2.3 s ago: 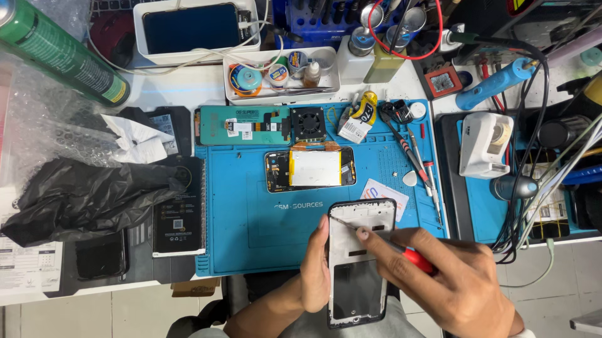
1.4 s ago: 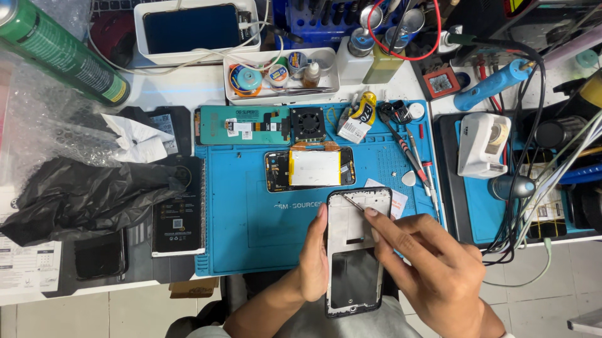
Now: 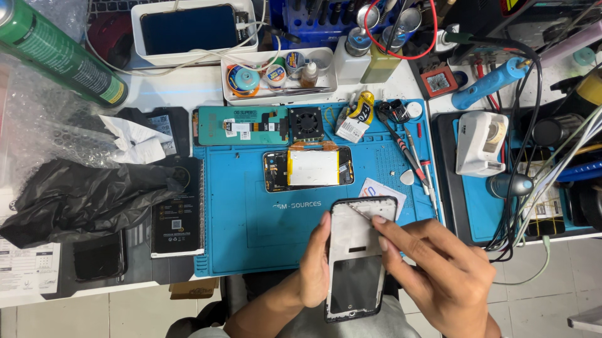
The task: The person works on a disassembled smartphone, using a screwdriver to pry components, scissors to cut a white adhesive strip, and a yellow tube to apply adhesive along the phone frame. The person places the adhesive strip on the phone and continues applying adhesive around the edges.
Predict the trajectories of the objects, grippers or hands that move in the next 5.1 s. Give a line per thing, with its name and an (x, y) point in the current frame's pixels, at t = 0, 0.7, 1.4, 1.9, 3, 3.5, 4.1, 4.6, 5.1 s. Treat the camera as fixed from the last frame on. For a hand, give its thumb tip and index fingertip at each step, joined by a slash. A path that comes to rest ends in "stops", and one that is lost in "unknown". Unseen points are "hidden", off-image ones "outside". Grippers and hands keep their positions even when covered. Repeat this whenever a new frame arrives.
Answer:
phone frame with silver plate and black patch: (359, 258) (354, 253) (323, 202) (308, 188) (320, 179) (326, 213) (337, 236) (338, 221) (295, 177)
red and black screwdriver: (395, 239) (394, 252) (413, 239) (398, 243) (407, 206) (414, 189) (410, 173) (390, 158) (409, 156)
left hand: (322, 215)/(376, 221) (313, 211)/(366, 211) (272, 153)/(355, 172) (252, 147)/(337, 162) (330, 195)/(247, 138) (206, 183)/(306, 158) (268, 216)/(352, 203) (290, 235)/(341, 189) (234, 200)/(275, 152)
right hand: (383, 239)/(383, 217) (367, 256)/(361, 225) (404, 236)/(428, 203) (371, 251)/(383, 240) (392, 206)/(395, 210) (400, 196)/(403, 194) (403, 186)/(405, 183) (359, 190)/(403, 166) (426, 139)/(406, 153)

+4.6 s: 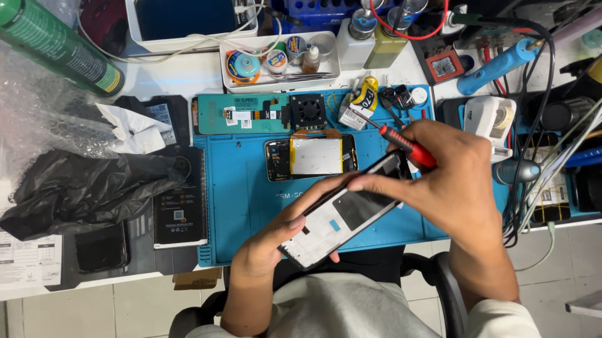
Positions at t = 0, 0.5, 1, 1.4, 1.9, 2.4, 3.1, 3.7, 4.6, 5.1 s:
phone frame with silver plate and black patch: (343, 211) (298, 166) (300, 207) (323, 211) (319, 207) (317, 212) (323, 210) (346, 210) (323, 205) (323, 211)
red and black screwdriver: (404, 145) (418, 139) (440, 128) (475, 103) (435, 114) (439, 122) (435, 130) stops
left hand: (294, 226)/(346, 178) (236, 190)/(277, 140) (315, 245)/(273, 169) (341, 240)/(280, 188) (316, 236)/(288, 180) (302, 239)/(273, 183) (313, 240)/(279, 187) (329, 244)/(276, 186) (300, 236)/(277, 189) (276, 196)/(272, 194)
right hand: (364, 180)/(410, 154) (433, 127)/(411, 142) (432, 133)/(440, 126) (477, 98)/(480, 83) (429, 120)/(441, 105) (435, 121)/(441, 116) (424, 124)/(445, 119) (379, 238)/(401, 170) (347, 230)/(354, 179) (350, 236)/(354, 183)

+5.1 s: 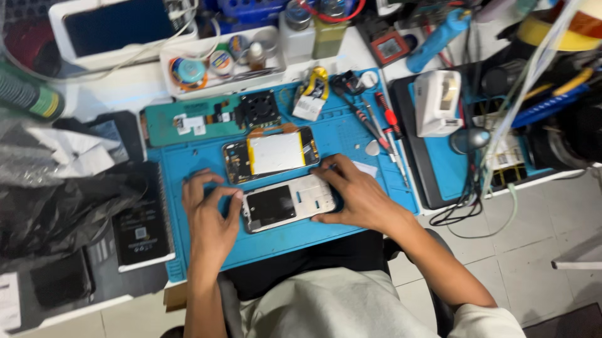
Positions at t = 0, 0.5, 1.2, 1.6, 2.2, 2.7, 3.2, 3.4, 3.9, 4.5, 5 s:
white plastic card with logo: (362, 170) (362, 170) (362, 170) (362, 170) (362, 170) (362, 170) (356, 176) (357, 177) (265, 60) hidden hidden
roll of white adhesive tape: hidden hidden hidden (361, 132) (288, 207) (285, 197) (280, 195) (282, 198) (281, 201) stops
left hand: (240, 194)/(236, 193) (223, 183)/(226, 176) (306, 193)/(308, 177) (323, 216)/(302, 174) (281, 215)/(272, 194) (283, 194)/(277, 177) (289, 203)/(272, 171) (291, 206)/(275, 173) (290, 210)/(275, 175) (288, 212)/(275, 180) (289, 216)/(276, 185)
right hand: (319, 221)/(315, 170) (491, 83)/(529, 74) outside (370, 178)/(386, 151) (294, 230)/(298, 214) (313, 201)/(307, 185) (355, 192)/(361, 159) (357, 190)/(361, 160) (285, 60)/(266, 47) (344, 97)/(348, 89) (363, 126)/(369, 109)

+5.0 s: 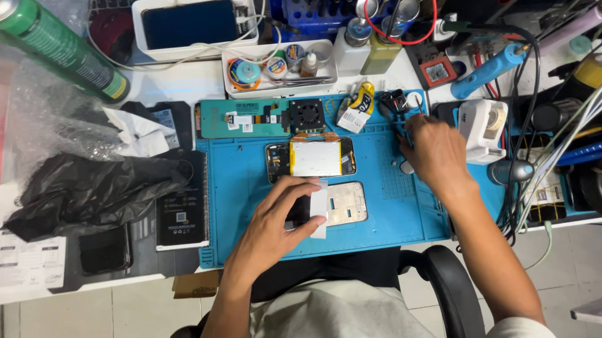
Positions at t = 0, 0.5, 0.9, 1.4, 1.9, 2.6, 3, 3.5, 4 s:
black-handled scissors: hidden hidden (373, 100) (423, 196) (397, 233) (390, 226) stops
left hand: (324, 220)/(316, 189) (320, 221)/(310, 185) (324, 221)/(320, 183) (328, 224)/(328, 189) stops
right hand: (403, 141)/(412, 126) (274, 12)/outside (374, 100)/(383, 92) (439, 216)/(434, 198) (416, 271)/(398, 228) (409, 256)/(391, 225) stops

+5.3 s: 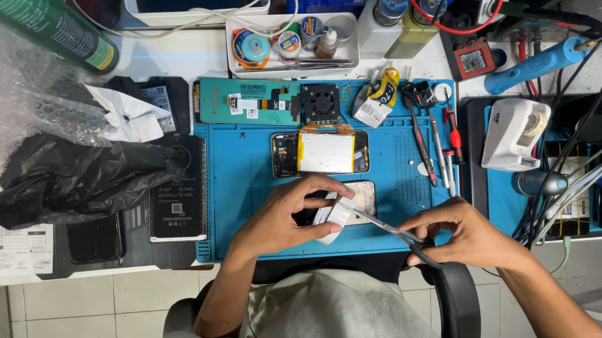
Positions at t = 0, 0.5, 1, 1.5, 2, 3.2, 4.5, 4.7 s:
roll of white adhesive tape: (334, 218) (332, 220) (331, 220) (332, 221) (332, 215) (313, 211) hidden hidden
black-handled scissors: (399, 233) (399, 231) (398, 228) (395, 231) (448, 214) hidden hidden hidden
small white adhesive strip: hidden hidden hidden hidden hidden (279, 171) (323, 219) (332, 228)
left hand: (337, 229)/(342, 192) (338, 231)/(347, 203) (336, 232)/(349, 199) (334, 234)/(349, 200) (333, 239)/(343, 181) (315, 244)/(267, 168) (359, 269)/(327, 206) (323, 230)/(303, 196)
right hand: (413, 262)/(399, 232) (415, 258)/(400, 229) (421, 251)/(403, 224) (416, 264)/(398, 225) (463, 234)/(457, 189) outside unknown

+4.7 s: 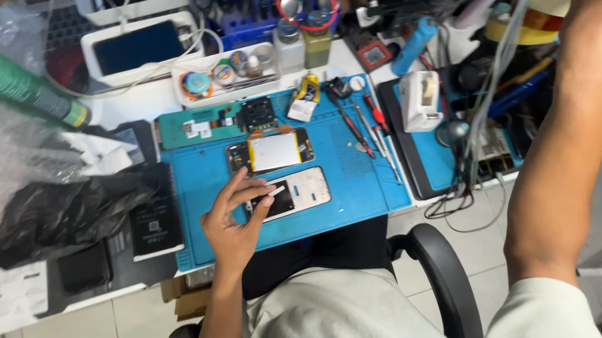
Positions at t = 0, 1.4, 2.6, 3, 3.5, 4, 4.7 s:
phone frame with silver plate and black patch: (288, 194) (289, 195) (295, 179) (296, 183) (295, 185) stops
small white adhesive strip: (277, 191) (294, 177) (306, 181) (302, 180) (300, 181) (302, 186) (302, 186)
left hand: (272, 196)/(244, 167) (281, 209)/(252, 170) (303, 184)/(255, 138) (298, 182)/(252, 137) (296, 181)/(254, 136) (291, 184)/(254, 134) (290, 181)/(261, 133)
right hand: (535, 30)/(539, 14) (303, 178)/(301, 175) (312, 184)/(316, 180) (308, 185)/(311, 179) (307, 189)/(310, 181) stops

